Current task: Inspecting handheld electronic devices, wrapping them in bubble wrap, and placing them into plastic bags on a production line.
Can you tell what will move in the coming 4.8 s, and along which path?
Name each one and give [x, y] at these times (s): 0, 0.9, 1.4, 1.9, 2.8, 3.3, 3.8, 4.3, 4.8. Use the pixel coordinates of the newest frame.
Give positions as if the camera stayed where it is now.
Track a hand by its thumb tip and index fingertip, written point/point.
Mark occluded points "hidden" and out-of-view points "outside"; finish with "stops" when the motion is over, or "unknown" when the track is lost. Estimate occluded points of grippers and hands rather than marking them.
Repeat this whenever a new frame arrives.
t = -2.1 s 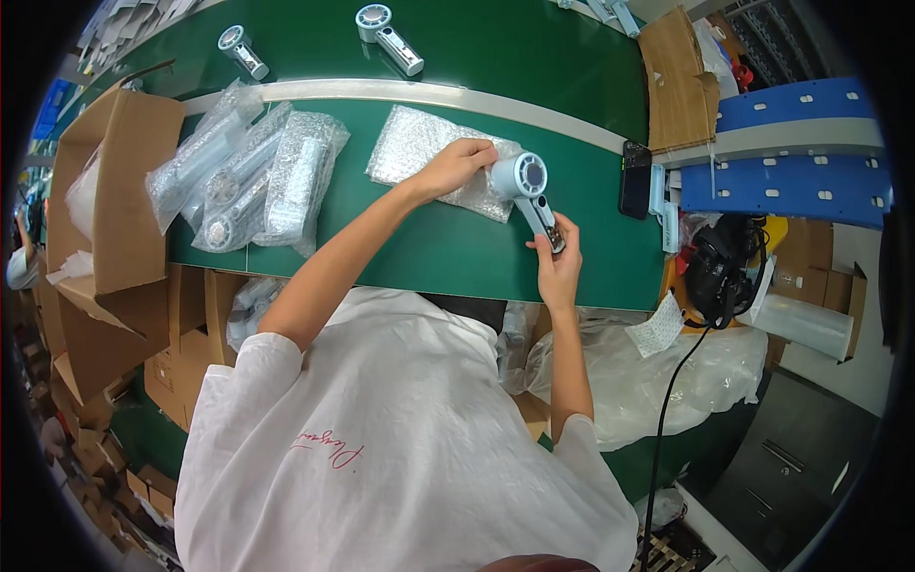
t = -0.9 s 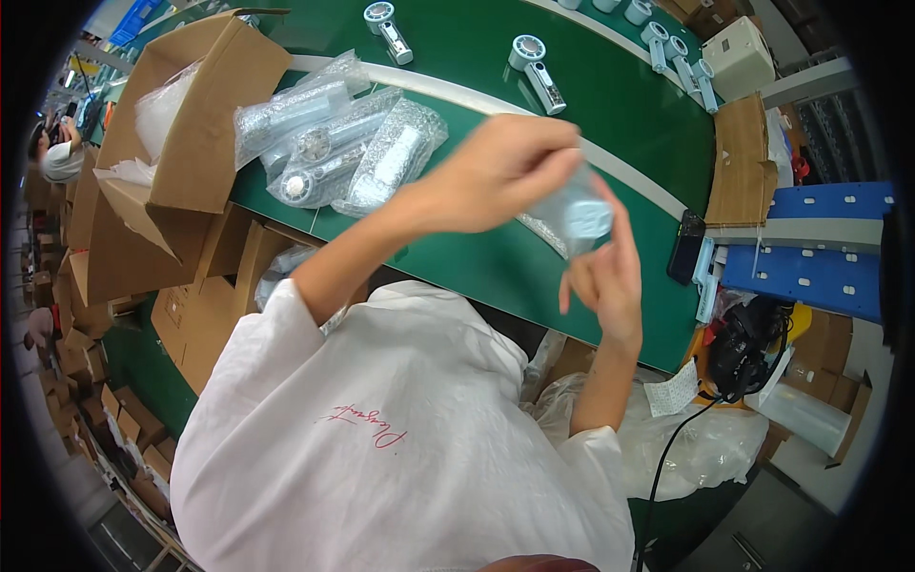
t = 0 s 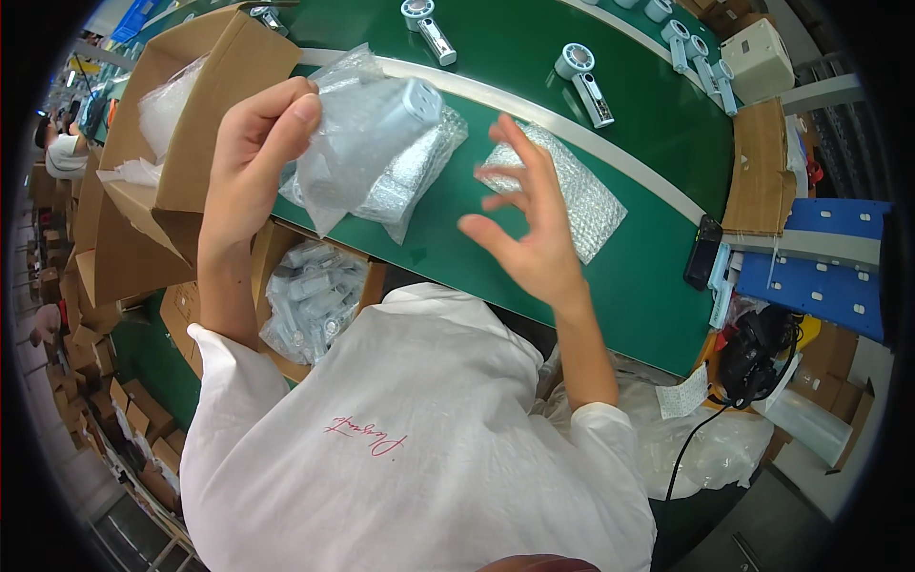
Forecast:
light blue handheld fan: [375, 129] [437, 176] [462, 192] [338, 78] [345, 110] stops
light blue handheld fan: [583, 80] [583, 80] [583, 80] [642, 101] [704, 217] [666, 272] [639, 269] [619, 243] [611, 247]
bubble wrap bag: [360, 136] [420, 181] [444, 182] [337, 82] [345, 110] stops
bubble wrap bag: [560, 193] [560, 193] [560, 193] [560, 193] [560, 193] [563, 187] [564, 192] [564, 192] [599, 197]
left hand: [315, 99]/[303, 142] [424, 120]/[406, 159] [469, 152]/[445, 181] [232, 33]/[263, 41] [537, 189]/[540, 170] [592, 238]/[586, 216] [583, 224]/[572, 220] [583, 199]/[573, 212] [612, 230]/[601, 229]
right hand: [465, 220]/[490, 131] [494, 180]/[499, 140] [490, 218]/[488, 162] [608, 116]/[618, 91] [670, 252]/[665, 205] [659, 307]/[648, 270] [632, 298]/[632, 274] [605, 283]/[627, 257] [616, 285]/[627, 252]

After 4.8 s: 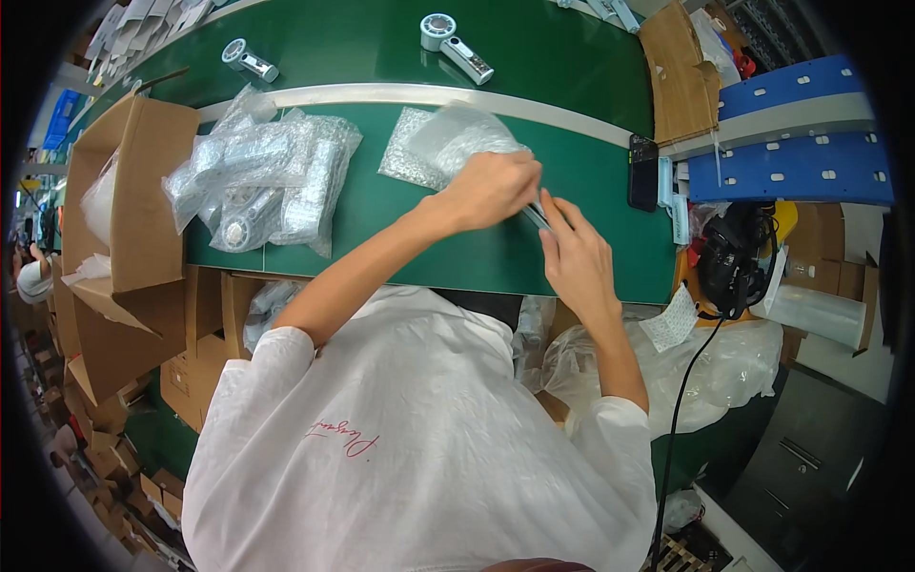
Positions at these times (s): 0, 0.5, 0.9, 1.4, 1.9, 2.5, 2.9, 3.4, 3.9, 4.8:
light blue handheld fan: [515, 193] [478, 165] [468, 186] [369, 205] [389, 165] [396, 185] stops
light blue handheld fan: [453, 46] [453, 46] [453, 46] [496, 46] [593, 112] [643, 225] [547, 176] [522, 195] [534, 170] [500, 257]
bubble wrap bag: [469, 147] [464, 154] [474, 187] [370, 204] [389, 166] [396, 185] stops
bubble wrap bag: [412, 152] [412, 152] [412, 152] [412, 152] [412, 152] [465, 152] [454, 149] [453, 141] [492, 140] [483, 261]
left hand: [528, 179]/[517, 181] [547, 225]/[545, 225] [431, 196]/[417, 221] [399, 151]/[381, 169] [492, 145]/[483, 132] [505, 177]/[491, 173] [503, 159]/[497, 169] [526, 165]/[517, 167] [585, 203]/[577, 199] [520, 218]/[510, 206]
right hand: [551, 232]/[552, 195] [567, 202]/[573, 172] [595, 180]/[608, 148] [509, 78]/[523, 59] [582, 152]/[596, 124] [609, 264]/[584, 234] [552, 217]/[563, 190] [537, 219]/[545, 189] [611, 209]/[598, 187] [544, 241]/[534, 216]

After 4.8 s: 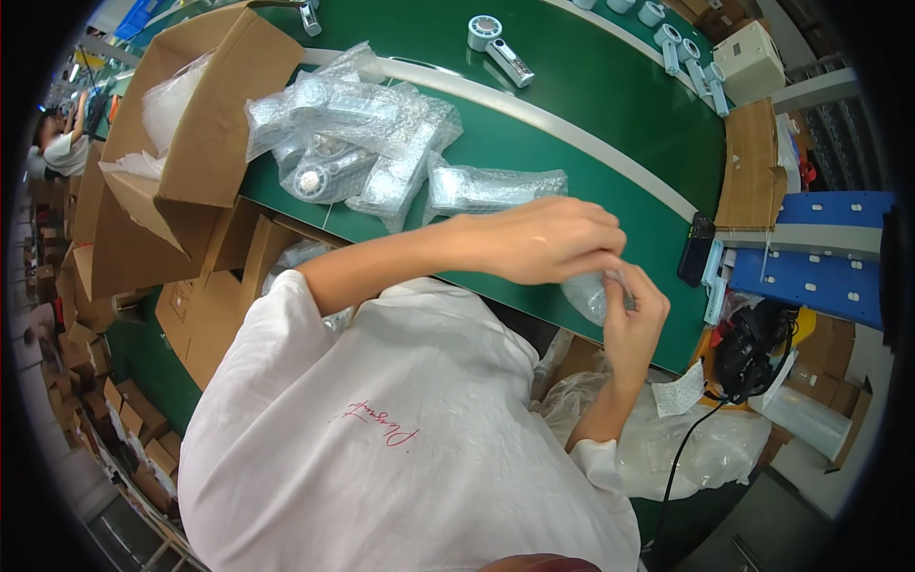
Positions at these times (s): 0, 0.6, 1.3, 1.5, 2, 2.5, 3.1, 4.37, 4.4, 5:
light blue handheld fan: [347, 107] [347, 107] [356, 113] [396, 57] [553, 237] [559, 212] [561, 253] [550, 243] [551, 241] [506, 235]
light blue handheld fan: [495, 190] [558, 227] [571, 239] [585, 255] hidden hidden hidden hidden hidden hidden
light blue handheld fan: [593, 290] [562, 281] [564, 283] [577, 307] [549, 291] [547, 276] [561, 311] [555, 303] [554, 303] [477, 303]
light blue handheld fan: [497, 47] [497, 47] [497, 47] [497, 47] [497, 47] [497, 47] [497, 47] [634, 227] stops
bubble wrap bag: [347, 107] [347, 107] [356, 113] [396, 57] [553, 237] [559, 212] [561, 253] [550, 243] [551, 241] [506, 235]
bubble wrap bag: [495, 190] [558, 227] [571, 239] [585, 255] hidden hidden hidden hidden hidden hidden
bubble wrap bag: [593, 290] [559, 281] [557, 283] [568, 307] [544, 290] [540, 277] [547, 311] [554, 304] [552, 304] [511, 299]
bubble-wrapped fan: [403, 163] [403, 163] [403, 163] [403, 163] [403, 163] [405, 159] [579, 195] [598, 239] [596, 237] [555, 217]
left hand: [600, 259]/[593, 246] [569, 234]/[583, 227] [390, 76]/[391, 69] [396, 37]/[398, 26] [599, 243]/[608, 228] [433, 120]/[415, 100] [553, 213]/[564, 212] [623, 221]/[650, 206] [617, 214]/[645, 197] [377, 243]/[375, 224]
right hand: [608, 285]/[607, 260] [589, 268]/[579, 244] [588, 284]/[575, 263] [597, 304]/[583, 284] [575, 276]/[562, 256] [571, 270]/[560, 249] [575, 298]/[562, 279] [594, 310]/[587, 283] [594, 310]/[587, 283] [580, 306]/[561, 272]

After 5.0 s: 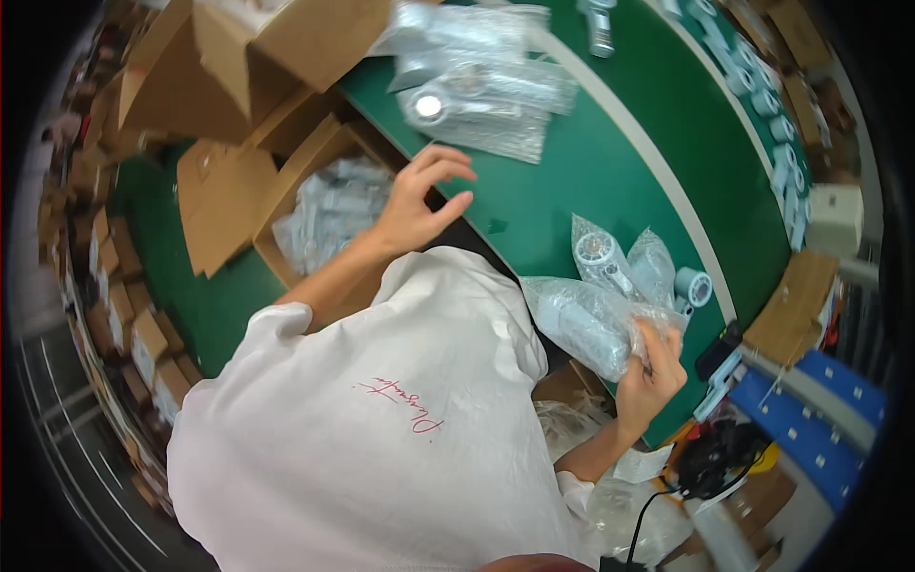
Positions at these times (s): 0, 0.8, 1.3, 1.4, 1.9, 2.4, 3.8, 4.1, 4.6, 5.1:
light blue handheld fan: [598, 20] [598, 20] [598, 20] [598, 20] [598, 20] [598, 20] [598, 20] [689, 105] [665, 190] [660, 259]
bunch of bubble-wrapped fans: [483, 103] [483, 103] [483, 103] [483, 103] [462, 83] [476, 98] [316, 243] hidden hidden hidden
left hand: [469, 203]/[477, 185] [294, 230]/[304, 228] [353, 153]/[330, 136] [418, 118]/[411, 87] [537, 118]/[548, 99] [527, 122]/[541, 115] [329, 236]/[329, 227] [380, 170]/[381, 157] [498, 69]/[528, 48] [514, 46]/[512, 47]
right hand: [627, 357]/[631, 322] [345, 221]/[338, 214] [386, 198]/[384, 193] [388, 201]/[387, 196] [391, 197]/[389, 195] [390, 202]/[387, 197] [630, 118]/[641, 99] [687, 127]/[706, 126] [649, 220]/[666, 212] [640, 279]/[661, 274]

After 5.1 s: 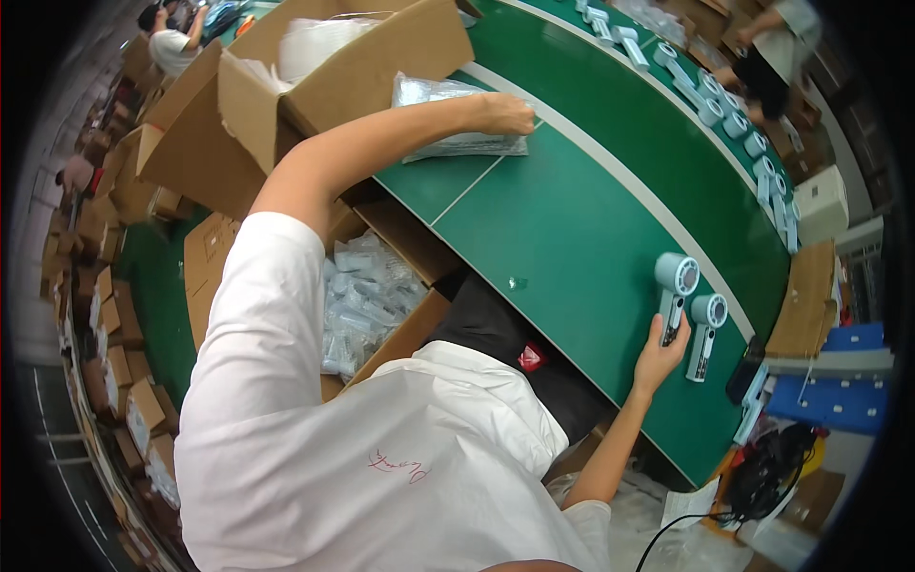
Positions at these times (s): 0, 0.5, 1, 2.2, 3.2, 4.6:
bunch of bubble-wrapped fans: [457, 119] [403, 158] [320, 293] hidden hidden hidden
stack of bubble wrap bags: hidden hidden hidden [320, 55] [321, 53] [514, 200]
left hand: [512, 118]/[510, 119] [410, 108]/[435, 96] [310, 256]/[318, 249] [305, 53]/[333, 20] [304, 66]/[322, 43] [524, 232]/[510, 217]
right hand: [657, 319]/[676, 310] [660, 318]/[678, 309] [665, 317]/[683, 309] [656, 327]/[674, 314] [651, 330]/[670, 316] [669, 342]/[670, 323]

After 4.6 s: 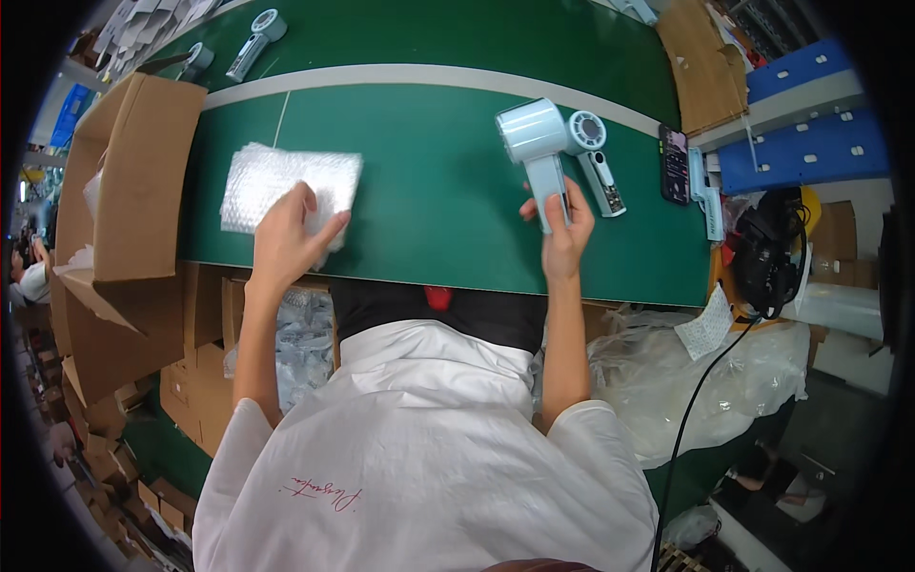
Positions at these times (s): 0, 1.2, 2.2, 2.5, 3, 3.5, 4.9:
light blue handheld fan: [593, 157] [593, 157] [593, 157] [593, 157] [593, 157] [593, 157] [586, 212]
light blue handheld fan: [539, 154] [348, 204] [492, 179] [501, 242] [497, 255] [506, 176] [522, 179]
bubble wrap bag: [290, 190] [296, 201] [503, 194] [506, 243] [501, 257] [508, 180] [515, 187]
left hand: [326, 208]/[306, 205] [293, 191]/[298, 203] [446, 135]/[433, 157] [490, 216]/[473, 235] [472, 252]/[458, 259] [286, 258]/[322, 181] [341, 195]/[328, 204]
right hand: [552, 198]/[544, 175] [391, 242]/[378, 200] [554, 196]/[512, 164] [547, 211]/[491, 176] [520, 252]/[481, 208] [519, 236]/[511, 178] [594, 200]/[517, 171]

